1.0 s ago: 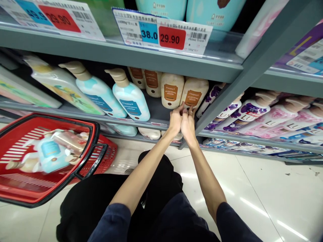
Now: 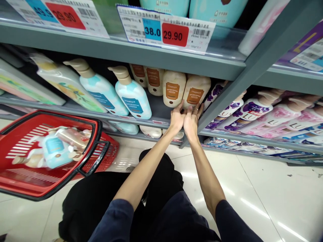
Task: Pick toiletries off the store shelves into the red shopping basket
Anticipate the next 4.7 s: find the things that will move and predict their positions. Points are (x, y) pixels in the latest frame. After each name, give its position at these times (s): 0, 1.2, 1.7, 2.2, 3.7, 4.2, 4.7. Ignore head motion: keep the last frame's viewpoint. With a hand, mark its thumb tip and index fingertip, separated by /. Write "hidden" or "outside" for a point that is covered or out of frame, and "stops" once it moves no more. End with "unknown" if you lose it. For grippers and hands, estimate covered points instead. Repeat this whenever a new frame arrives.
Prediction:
cream pump bottle with brown label: hidden hidden (74, 155) (30, 162) (175, 111) (172, 105) (173, 102)
left hand: (187, 109)/(184, 100) (43, 150)/(53, 146) (73, 155)/(72, 150) (22, 163)/(31, 160) (162, 122)/(163, 106) unknown
right hand: (192, 105)/(195, 101) (153, 164)/(148, 163) (141, 163)/(138, 161) (122, 155)/(121, 150) (170, 122)/(180, 110) (171, 110)/(178, 104) (167, 115)/(181, 104)

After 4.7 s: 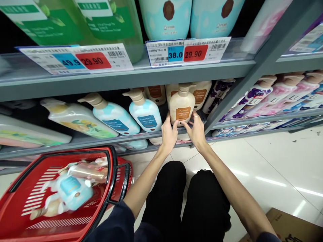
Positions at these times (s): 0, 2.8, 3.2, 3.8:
cream pump bottle with brown label: (52, 208) outside hidden (208, 186)
left hand: (178, 120)/(172, 110) outside outside (187, 221)/(192, 186)

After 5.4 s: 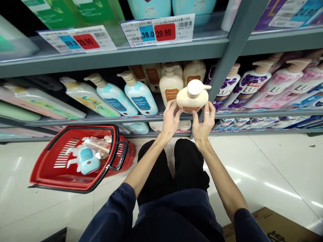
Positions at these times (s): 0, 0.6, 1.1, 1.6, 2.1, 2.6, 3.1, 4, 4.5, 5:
cream pump bottle with brown label: (192, 99) (190, 100) (192, 93) (193, 88) (193, 89) (193, 89) (197, 87) stops
left hand: (183, 107)/(183, 101) (182, 109)/(184, 102) (184, 105)/(183, 97) (180, 105)/(182, 98) (171, 70)/(166, 69) (171, 73)/(165, 71) (162, 108)/(162, 108) (161, 114)/(160, 116) (165, 112)/(164, 113) (169, 75)/(164, 73)
right hand: (195, 111)/(203, 98) (185, 111)/(205, 97) (186, 98)/(201, 81) (188, 89)/(199, 77) (187, 83)/(196, 78) (189, 81)/(198, 71) (180, 114)/(180, 108) (170, 111)/(173, 116) (170, 112)/(172, 113) unknown

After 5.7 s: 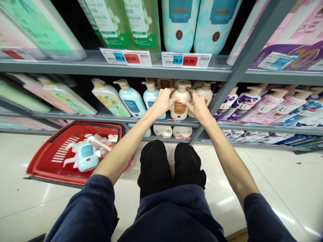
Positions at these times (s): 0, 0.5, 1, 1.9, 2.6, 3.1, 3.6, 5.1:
cream pump bottle with brown label: (203, 98) (199, 102) (200, 102) (202, 104) stops
left hand: (181, 98)/(179, 93) (190, 99)/(191, 95) unknown
right hand: (181, 101)/(186, 91) (204, 97)/(205, 93) (198, 99)/(205, 89) (205, 97)/(206, 96) (182, 103)/(188, 91) (180, 100)/(187, 92) (150, 102)/(156, 87) (174, 161)/(177, 156)

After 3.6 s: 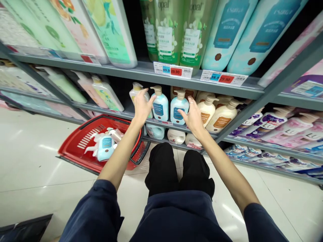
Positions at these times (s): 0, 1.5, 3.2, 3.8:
light blue pump bottle: (106, 148) (103, 147) hidden (242, 91)
left hand: (156, 95)/(150, 89) (100, 140)/(102, 140) unknown
right hand: (178, 109)/(185, 96) (188, 169)/(189, 163) (172, 141)/(165, 137) (275, 87)/(248, 77)

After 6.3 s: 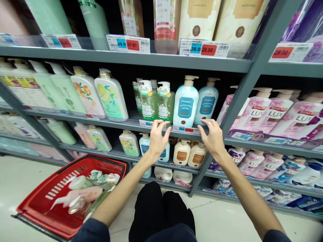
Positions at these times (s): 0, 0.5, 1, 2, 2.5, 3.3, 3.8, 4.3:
light blue pump bottle: hidden hidden hidden hidden hidden (80, 182) (132, 169) (162, 142)
left hand: (170, 127)/(171, 123) (170, 127)/(170, 124) (172, 125)/(173, 127) (90, 200)/(86, 200) (112, 188)/(108, 189) (84, 167)/(74, 169) (113, 148)/(112, 159) (162, 147)/(159, 132)
right hand: (198, 126)/(198, 119) (197, 130)/(195, 127) (189, 126)/(189, 129) (184, 229)/(186, 234) unknown

